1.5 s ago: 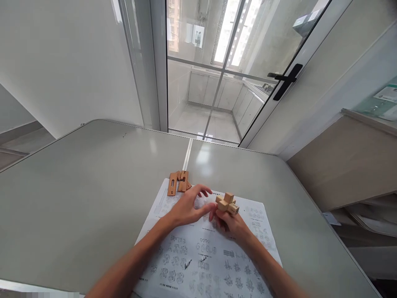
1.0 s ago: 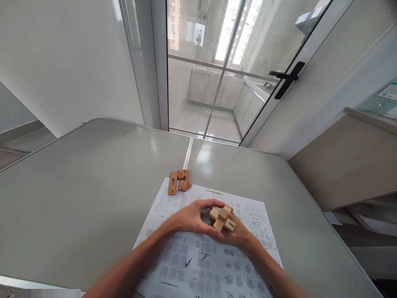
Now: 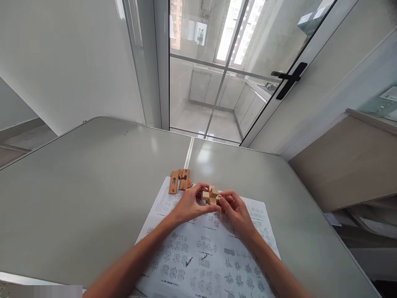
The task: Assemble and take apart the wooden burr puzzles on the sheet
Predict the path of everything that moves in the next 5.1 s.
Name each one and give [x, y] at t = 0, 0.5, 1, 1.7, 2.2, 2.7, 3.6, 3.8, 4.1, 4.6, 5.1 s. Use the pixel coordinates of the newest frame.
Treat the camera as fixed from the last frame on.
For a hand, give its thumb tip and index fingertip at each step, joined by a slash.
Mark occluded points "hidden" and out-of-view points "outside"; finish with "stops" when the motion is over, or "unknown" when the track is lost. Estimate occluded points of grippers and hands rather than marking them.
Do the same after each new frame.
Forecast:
light wooden burr puzzle: [212, 196] [211, 197] [210, 194] [210, 194] [211, 198] [210, 197] [209, 193] [207, 191] [207, 187] [207, 187] [209, 189]
left hand: [220, 210]/[212, 191] [219, 210]/[213, 193] [215, 197]/[213, 194] [217, 200]/[216, 198] [213, 190]/[216, 198] [211, 187]/[210, 197] [208, 183]/[208, 195] [206, 182]/[207, 187] [209, 187]/[207, 180] [211, 189]/[208, 180] [214, 193]/[210, 182]
right hand: [221, 198]/[218, 198] [221, 200]/[219, 200] [218, 203]/[217, 197] [217, 205]/[218, 200] [214, 206]/[215, 198] [215, 204]/[219, 204] [216, 200]/[215, 202] [218, 198]/[218, 202] [215, 201]/[217, 203] [214, 203]/[216, 205] [217, 201]/[218, 192]

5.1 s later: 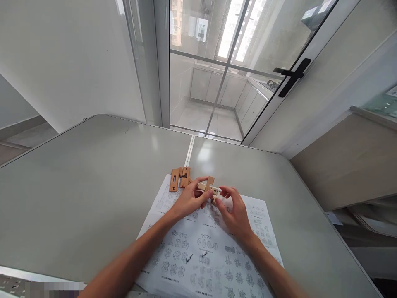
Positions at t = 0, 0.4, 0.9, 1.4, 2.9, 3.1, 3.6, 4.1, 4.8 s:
light wooden burr puzzle: [210, 187] [213, 192] [213, 193] [217, 194] [208, 198] [208, 198] [204, 193] [195, 182] [189, 186]
left hand: [215, 191]/[211, 180] [217, 197]/[216, 184] [217, 198]/[217, 183] [221, 204]/[220, 189] [211, 203]/[208, 187] [214, 204]/[207, 185] [212, 202]/[207, 189] [201, 189]/[203, 182] [212, 211]/[218, 213]
right hand: [217, 199]/[218, 190] [219, 199]/[217, 194] [221, 200]/[218, 196] [225, 194]/[222, 194] [216, 198]/[215, 196] [217, 197]/[215, 195] [216, 201]/[208, 198] [217, 198]/[213, 197] [217, 206]/[210, 205]

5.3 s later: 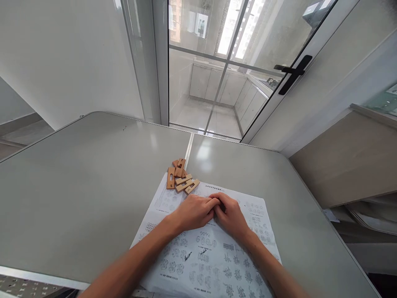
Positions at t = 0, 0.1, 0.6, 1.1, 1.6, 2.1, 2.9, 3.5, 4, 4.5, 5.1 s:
left hand: [210, 209]/[216, 210] [210, 209]/[216, 210] [211, 209]/[215, 210] [211, 209]/[215, 210] [211, 209]/[215, 210] [210, 209]/[215, 210] [211, 209]/[215, 210] [211, 209]/[215, 210] [211, 209]/[215, 210] [210, 211]/[215, 211] [189, 172]/[193, 168]

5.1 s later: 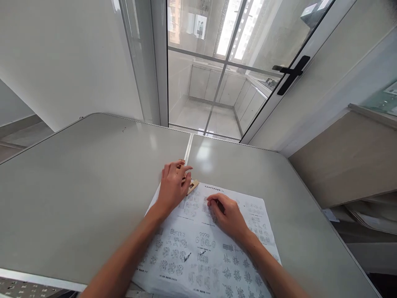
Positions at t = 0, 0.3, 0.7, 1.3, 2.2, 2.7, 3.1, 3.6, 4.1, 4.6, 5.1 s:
brown slotted wooden piece with logo: [170, 179] [170, 179] [170, 179] [170, 179] [170, 179] [170, 179] [170, 179] [177, 210] [170, 211] [203, 208] [226, 215]
brown notched wooden piece: [181, 163] [181, 163] [179, 169] [178, 170] [186, 175] [180, 174] [176, 182] [195, 217] [186, 218] [227, 212] [251, 225]
plain brown slotted wooden piece: [173, 164] [173, 163] [172, 162] [167, 162] [170, 167] [171, 169] [163, 178] [175, 184] [189, 192] [207, 200] [235, 213]
left hand: [189, 173]/[192, 169] [184, 172]/[190, 169] [176, 167]/[182, 168] [173, 166]/[173, 165] [176, 168]/[172, 175] [169, 162]/[164, 173] [161, 170]/[154, 187] [178, 203]/[170, 207] [170, 202]/[165, 208] [205, 187]/[194, 211] [230, 194]/[225, 222]
right hand: [213, 202]/[208, 203] [213, 202]/[208, 203] [213, 202]/[207, 203] [213, 202]/[207, 203] [215, 197]/[208, 199] [216, 197]/[209, 198] [216, 197]/[210, 198] [216, 196]/[210, 197] [216, 196]/[210, 197] [217, 199]/[210, 197] [226, 235]/[227, 219]

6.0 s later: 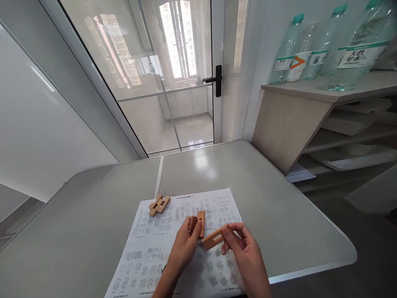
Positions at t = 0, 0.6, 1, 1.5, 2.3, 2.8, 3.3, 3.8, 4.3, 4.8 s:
brown slotted wooden piece with logo: [192, 224] [201, 231] [188, 246] [193, 247] [202, 241] [204, 242] [205, 243] [206, 242] [208, 254] [204, 260]
brown notched wooden piece: [200, 224] [210, 229] stops
plain brown slotted wooden piece: [216, 238] [224, 237] [220, 230] [210, 228] [204, 240] [207, 241] [206, 244] [205, 245] [209, 240] [190, 256]
left hand: [204, 219]/[195, 232] [207, 230]/[210, 231] [192, 237]/[199, 231] [194, 243]/[199, 249] [190, 238]/[197, 241] [195, 245]/[201, 252] [198, 248]/[204, 254] [200, 249]/[206, 254] [180, 243]/[191, 241] [185, 251]/[193, 255]
right hand: [224, 228]/[226, 232] [235, 228]/[236, 230] [232, 226]/[227, 225] [219, 232]/[216, 232] [210, 253]/[208, 254] [213, 256]/[211, 258] [215, 258]/[211, 259] [214, 259]/[212, 259] [216, 252]/[214, 251] [199, 263]/[191, 260]

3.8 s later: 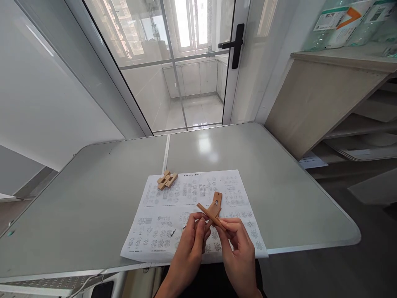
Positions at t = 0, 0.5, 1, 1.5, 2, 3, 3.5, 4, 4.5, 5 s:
brown slotted wooden piece with logo: [212, 214] [212, 224] [209, 229] [191, 219] [195, 225] [198, 236] [200, 237] [197, 236] [193, 234] [227, 186]
brown notched wooden piece: [217, 202] [217, 202] [217, 202] [215, 207] [204, 218] [207, 232] [197, 234] [196, 236] [192, 236] [226, 188]
plain brown slotted wooden piece: [211, 217] [215, 212] [197, 225] [186, 219] [193, 225] [196, 240] [201, 229] [202, 233] [199, 230] [229, 185]
left hand: [208, 219]/[211, 224] [188, 213]/[197, 213] [193, 220]/[198, 224] [184, 215]/[188, 220] [190, 223]/[192, 227] [194, 237]/[195, 243] [192, 229]/[191, 235] [194, 228]/[195, 233] [186, 224]/[190, 229] [176, 193]/[169, 186]
right hand: [219, 228]/[217, 228] [222, 223]/[219, 222] [206, 231]/[198, 228] [213, 215]/[214, 193] [200, 232]/[209, 203] [203, 261]/[204, 219] [193, 261]/[200, 220] [191, 264]/[200, 226] [190, 262]/[197, 224] [220, 197]/[229, 181]

